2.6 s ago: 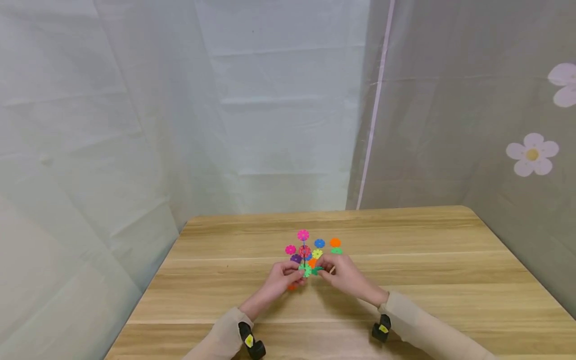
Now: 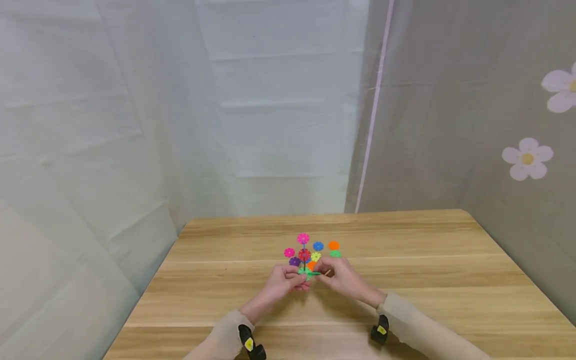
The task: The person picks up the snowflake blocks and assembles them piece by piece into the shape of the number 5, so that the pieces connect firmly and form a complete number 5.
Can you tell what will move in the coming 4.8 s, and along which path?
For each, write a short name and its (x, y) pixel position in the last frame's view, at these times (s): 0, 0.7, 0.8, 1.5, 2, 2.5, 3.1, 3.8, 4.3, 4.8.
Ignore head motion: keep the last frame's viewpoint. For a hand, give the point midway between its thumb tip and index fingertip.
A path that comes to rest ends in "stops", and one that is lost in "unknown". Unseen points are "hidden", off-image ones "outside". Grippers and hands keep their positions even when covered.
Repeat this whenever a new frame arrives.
right hand: (305, 278) (310, 275) (310, 275) (307, 274) (307, 275) (306, 278) (304, 277) (311, 274) (323, 272) (329, 270)

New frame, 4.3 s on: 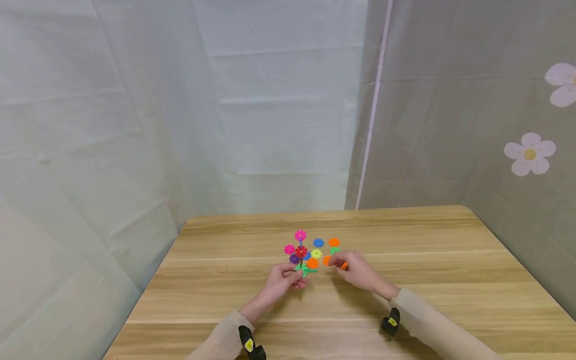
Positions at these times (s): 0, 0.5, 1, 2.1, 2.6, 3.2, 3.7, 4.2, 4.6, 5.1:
multicolored snowflake block assembly: (301, 252) (301, 252) (302, 254) (301, 252) (301, 253) (303, 254) (302, 255) (296, 251) (289, 249) (289, 250)
orange snowflake block: (344, 265) (342, 263) (341, 264) (323, 270) (322, 272) (321, 275) (320, 276) (316, 271) (309, 266) (310, 265)
right hand: (323, 269) (329, 267) (333, 266) (316, 268) (313, 268) (311, 272) (311, 273) (305, 264) (312, 261) (319, 265)

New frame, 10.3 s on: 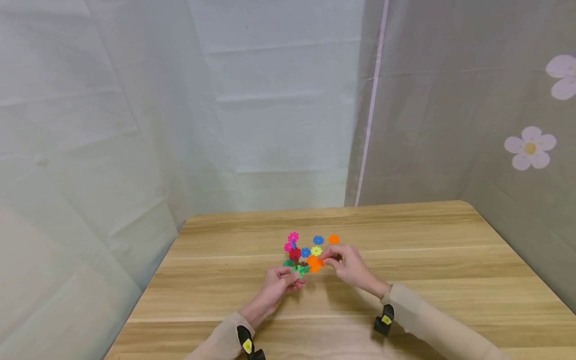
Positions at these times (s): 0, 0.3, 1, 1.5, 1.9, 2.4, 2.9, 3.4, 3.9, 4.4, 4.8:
multicolored snowflake block assembly: (295, 254) (296, 254) (296, 248) (292, 247) (288, 246) (289, 243) (284, 242) (275, 242) (264, 239) (269, 240) (273, 242)
dark green snowflake block: (306, 269) (307, 270) (305, 267) (302, 265) (298, 263) (296, 262) (291, 260) (283, 261) (274, 257) (276, 258) (280, 260)
orange snowflake block: (315, 266) (317, 268) (313, 268) (312, 266) (307, 263) (305, 261) (300, 258) (292, 258) (283, 255) (285, 255) (289, 258)
orange snowflake block: (322, 262) (323, 265) (323, 267) (323, 264) (318, 261) (315, 259) (310, 259) (303, 259) (294, 254) (296, 256) (299, 260)
brown snowflake block: (303, 269) (303, 269) (303, 269) (303, 269) (303, 269) (303, 269) (303, 269) (303, 269) (303, 269) (305, 271) (311, 281)
left hand: (293, 276) (292, 274) (288, 270) (287, 270) (283, 270) (286, 267) (294, 264) (284, 262) (273, 258) (275, 258) (279, 261)
right hand: (312, 263) (312, 265) (311, 270) (314, 268) (308, 264) (305, 265) (301, 263) (295, 262) (295, 272) (298, 282) (305, 286)

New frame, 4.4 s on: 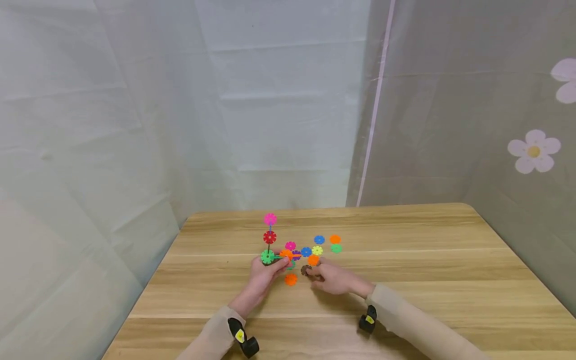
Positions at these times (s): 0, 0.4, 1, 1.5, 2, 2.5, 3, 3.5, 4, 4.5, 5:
multicolored snowflake block assembly: (270, 238) (275, 240) (276, 241) (278, 242) (279, 242) (282, 243) (285, 243) (287, 245) (289, 243) (298, 243) (300, 237)
dark green snowflake block: (277, 256) (281, 258) (283, 260) (285, 260) (285, 261) (288, 263) (290, 264) (292, 265) (291, 264) (292, 261) (292, 254)
orange snowflake block: (286, 254) (290, 257) (292, 259) (293, 260) (294, 261) (297, 262) (299, 263) (301, 264) (299, 266) (301, 265) (299, 261)
orange snowflake block: (297, 255) (301, 259) (302, 261) (303, 262) (304, 262) (306, 264) (308, 265) (310, 266) (306, 273) (307, 274) (306, 268)
brown snowflake block: (306, 270) (312, 280) (315, 283) (318, 277) (316, 265) (315, 267) (316, 266) (318, 268) (314, 277) (313, 279) (313, 273)
left hand: (277, 257) (280, 260) (283, 261) (284, 262) (285, 263) (286, 266) (289, 267) (292, 270) (290, 271) (292, 268) (302, 277)
right hand: (299, 280) (306, 284) (306, 285) (307, 277) (307, 265) (304, 264) (306, 265) (307, 267) (304, 277) (303, 279) (302, 274)

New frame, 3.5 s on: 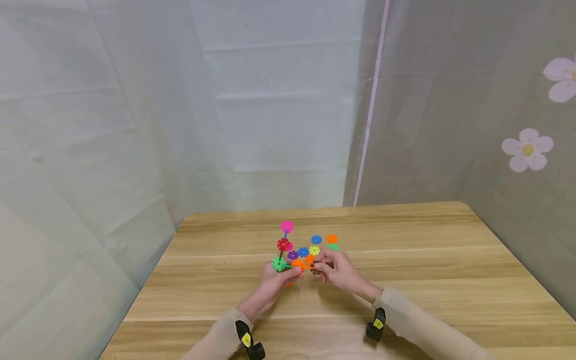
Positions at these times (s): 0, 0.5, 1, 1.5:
multicolored snowflake block assembly: (284, 245) (286, 244) (295, 243) (297, 237)
brown snowflake block: (315, 268) (312, 277) (310, 279) (311, 273)
left hand: (290, 270) (288, 271) (289, 268) (300, 277)
right hand: (304, 267) (301, 277) (301, 279) (299, 274)

